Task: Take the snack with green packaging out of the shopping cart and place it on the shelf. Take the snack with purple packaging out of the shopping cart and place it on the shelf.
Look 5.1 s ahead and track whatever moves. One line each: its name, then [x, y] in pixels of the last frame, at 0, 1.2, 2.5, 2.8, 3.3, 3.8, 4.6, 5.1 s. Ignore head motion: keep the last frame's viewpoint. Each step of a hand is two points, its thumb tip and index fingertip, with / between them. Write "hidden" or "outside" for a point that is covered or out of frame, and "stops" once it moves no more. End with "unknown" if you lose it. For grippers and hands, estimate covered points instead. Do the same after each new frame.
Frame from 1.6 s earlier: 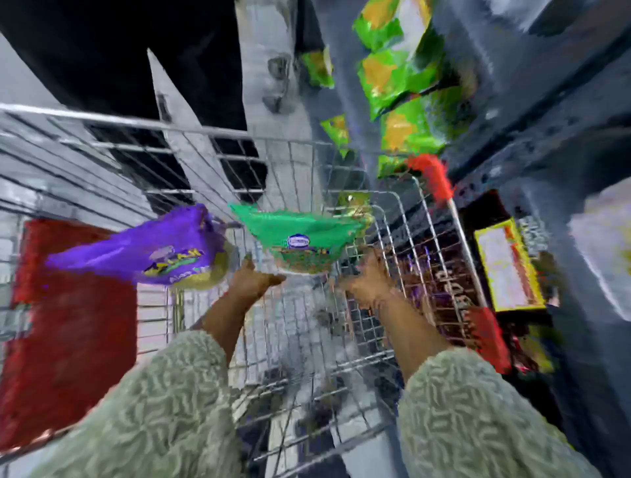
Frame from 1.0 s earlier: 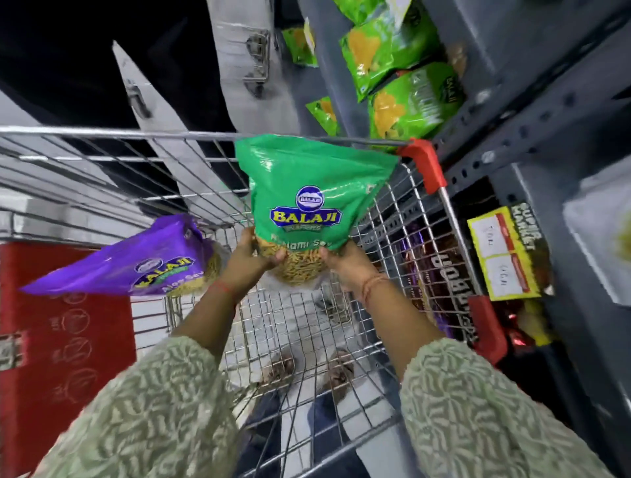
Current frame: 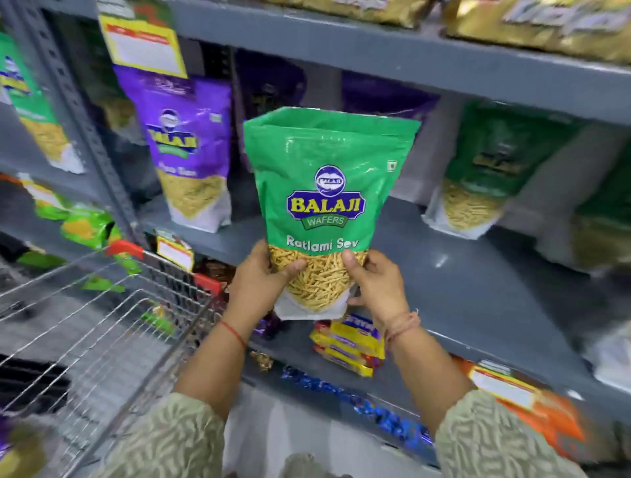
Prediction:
green Balaji Ratlami Sev pouch: [323, 209] [496, 219] hidden hidden hidden hidden [511, 223] [511, 223]
purple Balaji Aloo Sev pouch: [15, 448] [15, 448] [15, 448] [15, 448] outside [4, 290] [337, 169] [350, 170]
left hand: [308, 262]/[294, 244] [445, 277]/[433, 247] outside/[2, 461] outside outside [4, 359]/outside [310, 226]/[306, 205] [325, 219]/[318, 193]
right hand: [340, 252]/[340, 258] [474, 289]/[491, 276] [51, 364]/[64, 328] [34, 430]/[26, 396] [18, 427]/[23, 415] [53, 320]/[59, 319] [328, 222]/[352, 207] [337, 227]/[366, 206]

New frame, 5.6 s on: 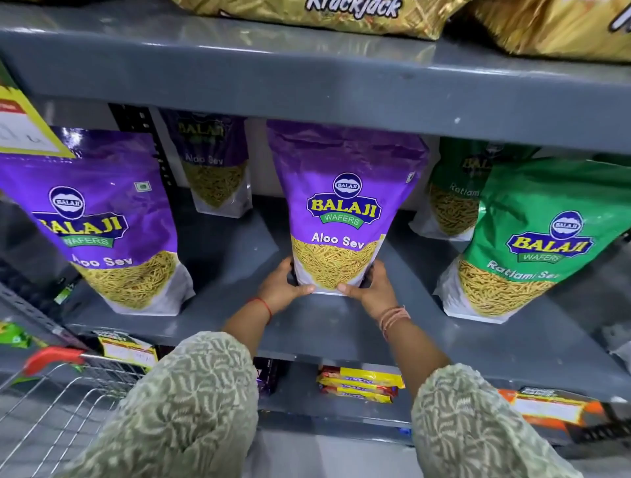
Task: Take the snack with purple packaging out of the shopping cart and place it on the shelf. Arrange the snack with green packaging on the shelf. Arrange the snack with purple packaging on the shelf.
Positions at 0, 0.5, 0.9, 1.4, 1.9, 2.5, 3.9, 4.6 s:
green Balaji Ratlami Sev pouch: [537, 241] [537, 241] [537, 241] [537, 241] [531, 246] [543, 278] [523, 281] [523, 281]
purple Balaji Aloo Sev pouch: [340, 209] [333, 239] [332, 244] [324, 245] stops
green Balaji Ratlami Sev pouch: [621, 345] [621, 345] [621, 345] [621, 345] [621, 345] [621, 345] outside outside
left hand: [318, 292]/[303, 260] [305, 321]/[292, 288] [302, 326]/[289, 292] [435, 370]/[415, 358] [479, 326]/[456, 290] [468, 351]/[439, 308] outside/[598, 336] [584, 399]/[558, 380]
right hand: [336, 287]/[356, 263] [332, 321]/[354, 296] [329, 328]/[355, 301] [492, 338]/[509, 333] [492, 324]/[506, 292] [505, 353]/[518, 313] outside outside/[621, 401]

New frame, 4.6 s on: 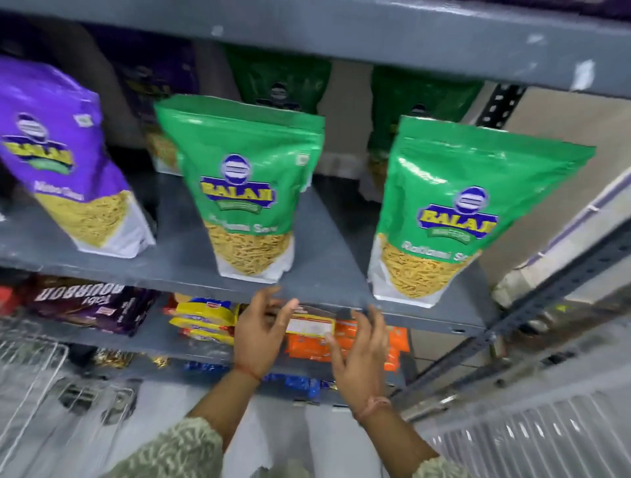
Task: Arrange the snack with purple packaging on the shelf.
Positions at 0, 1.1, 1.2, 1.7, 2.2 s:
purple Balaji Aloo Sev pouch: [54, 163] [109, 157] [117, 158] [144, 160] [144, 160]
left hand: [295, 301]/[284, 288] [87, 237]/[93, 219] [93, 239]/[92, 217] outside outside
right hand: [330, 327]/[348, 312] [103, 245]/[143, 226] [102, 243]/[142, 226] outside/[10, 194] outside/[1, 215]

